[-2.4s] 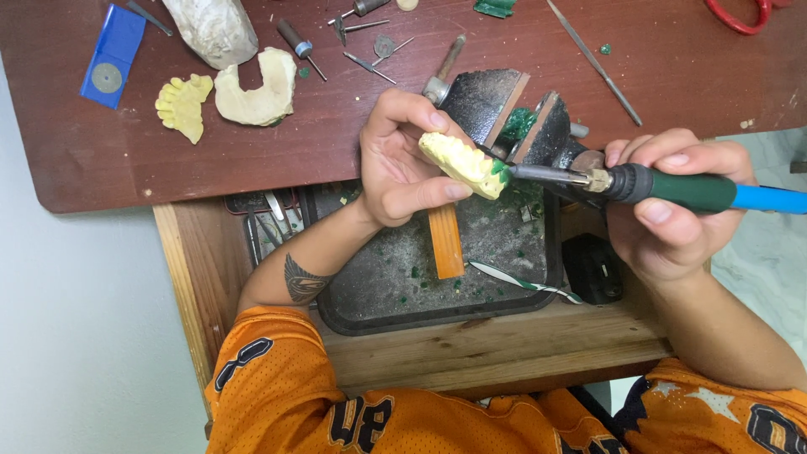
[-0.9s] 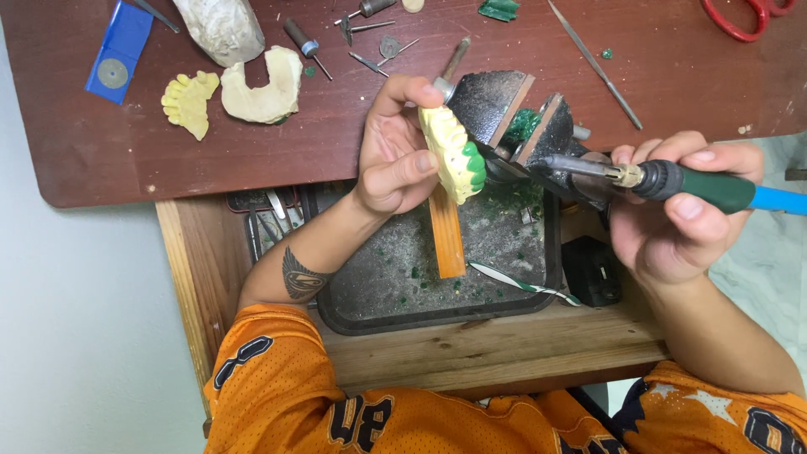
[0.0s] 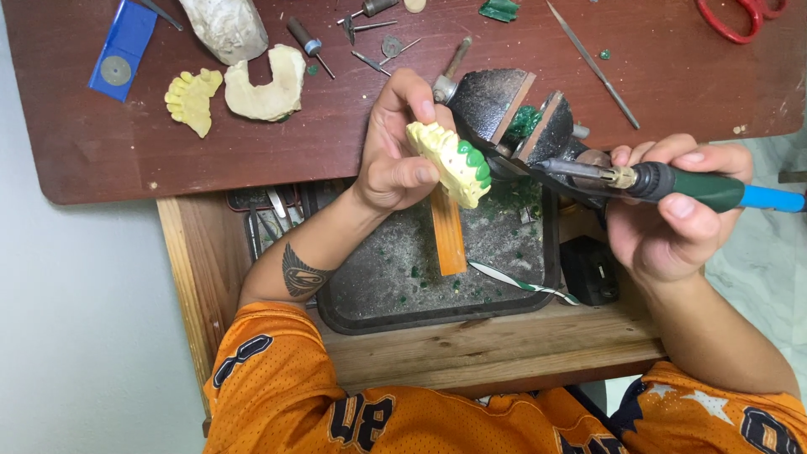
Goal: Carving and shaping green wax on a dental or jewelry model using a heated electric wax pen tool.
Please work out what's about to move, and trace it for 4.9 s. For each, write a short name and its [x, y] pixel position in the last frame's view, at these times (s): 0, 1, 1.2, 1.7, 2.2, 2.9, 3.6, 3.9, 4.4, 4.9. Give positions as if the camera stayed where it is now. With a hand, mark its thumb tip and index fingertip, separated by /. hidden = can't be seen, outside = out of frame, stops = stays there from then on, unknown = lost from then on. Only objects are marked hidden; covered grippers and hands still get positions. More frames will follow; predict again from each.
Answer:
yellow dental model with green wax teeth: [450, 163] [506, 231] [507, 228] [473, 209] [463, 209] [476, 233] [478, 231] [485, 183] [484, 175] [493, 183]
green and blue electric wax pen: [691, 188] [705, 186] [710, 185] [709, 182] [705, 181] [703, 180] [704, 179] [705, 182] [691, 171] [690, 171]
left hand: [438, 178]/[421, 116] [482, 234]/[446, 230] [450, 225]/[490, 188] [467, 210]/[471, 158] [454, 229]/[459, 164] [455, 267]/[434, 198] [463, 259]/[428, 199] [479, 195]/[448, 152] [477, 186]/[464, 119] [489, 194]/[474, 144]
right hand: [670, 202]/[694, 162] [686, 203]/[708, 163] [691, 199]/[711, 161] [694, 198]/[712, 159] [691, 197]/[706, 157] [689, 196]/[704, 157] [685, 194]/[706, 155] [692, 192]/[715, 159] [672, 180]/[707, 147] [673, 179]/[703, 147]

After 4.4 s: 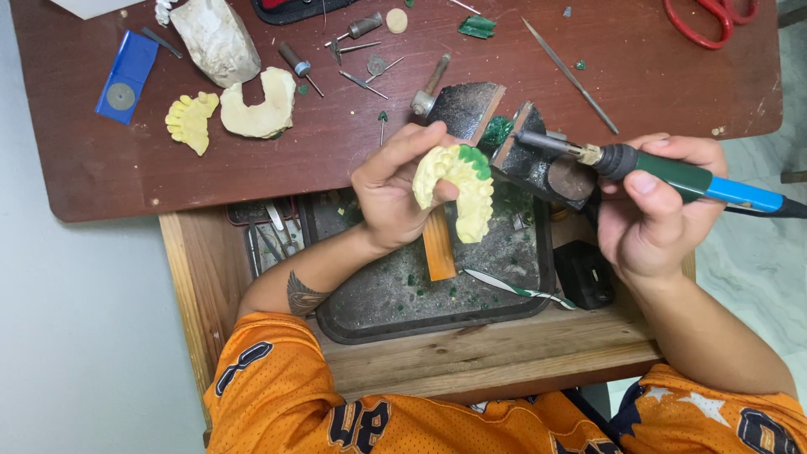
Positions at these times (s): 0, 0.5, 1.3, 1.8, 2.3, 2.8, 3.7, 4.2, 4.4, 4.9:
yellow dental model with green wax teeth: [463, 180] [470, 187] stops
green and blue electric wax pen: [656, 170] [655, 171] [628, 200] stops
left hand: [457, 191]/[441, 130] [468, 197]/[450, 152] stops
right hand: [639, 179]/[667, 147] [640, 179]/[665, 148] [598, 218]/[637, 183] [592, 215]/[628, 182] stops

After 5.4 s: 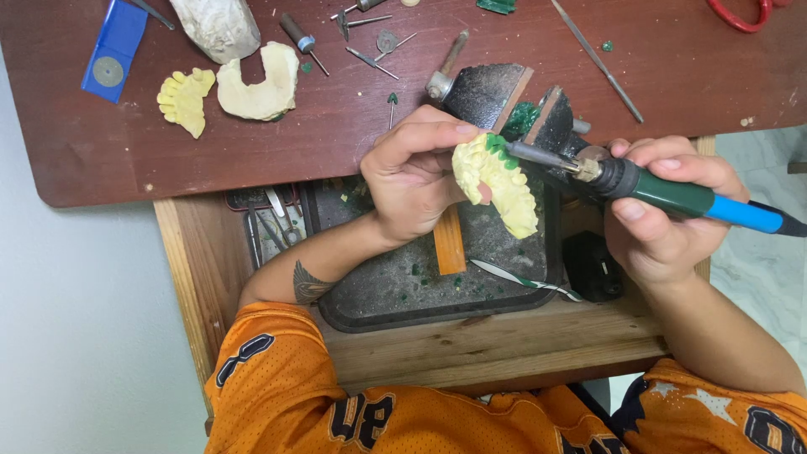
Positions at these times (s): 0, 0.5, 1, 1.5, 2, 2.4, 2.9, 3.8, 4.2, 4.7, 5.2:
yellow dental model with green wax teeth: [496, 178] [494, 178] [482, 169] [490, 174] [480, 172] [477, 172] [484, 178] [487, 183] [493, 188] stops
green and blue electric wax pen: [658, 189] [657, 190] [676, 183] [677, 181] [693, 171] [696, 170] [693, 160] [694, 161] [691, 162] [676, 189] [658, 194]
left hand: [483, 179]/[466, 137] [484, 180]/[462, 136] [473, 182]/[463, 124] [483, 179]/[470, 134] [469, 177]/[465, 127] [464, 179]/[461, 127] [477, 186]/[464, 134] [483, 184]/[469, 142] [490, 188]/[476, 146] [487, 194]/[471, 146] [482, 199]/[470, 147]
right hand: [619, 206]/[667, 174] [619, 206]/[667, 173] [649, 199]/[685, 160] [652, 199]/[683, 159] [673, 185]/[702, 147] [678, 182]/[701, 146] [678, 168]/[705, 138] [679, 170]/[706, 143] [678, 167]/[704, 140] [646, 206]/[687, 165] [623, 211]/[666, 176]

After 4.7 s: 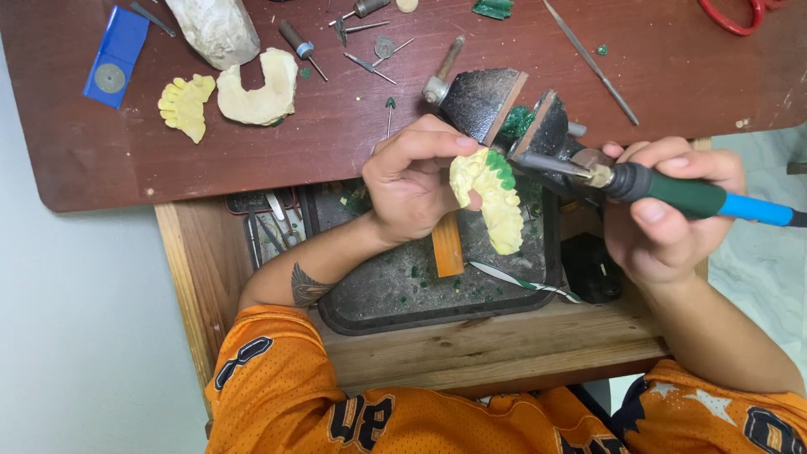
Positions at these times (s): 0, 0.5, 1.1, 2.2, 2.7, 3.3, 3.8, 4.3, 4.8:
green and blue electric wax pen: [670, 190] [652, 195] stops
right hand: [641, 207]/[680, 167] [618, 212]/[660, 177] stops

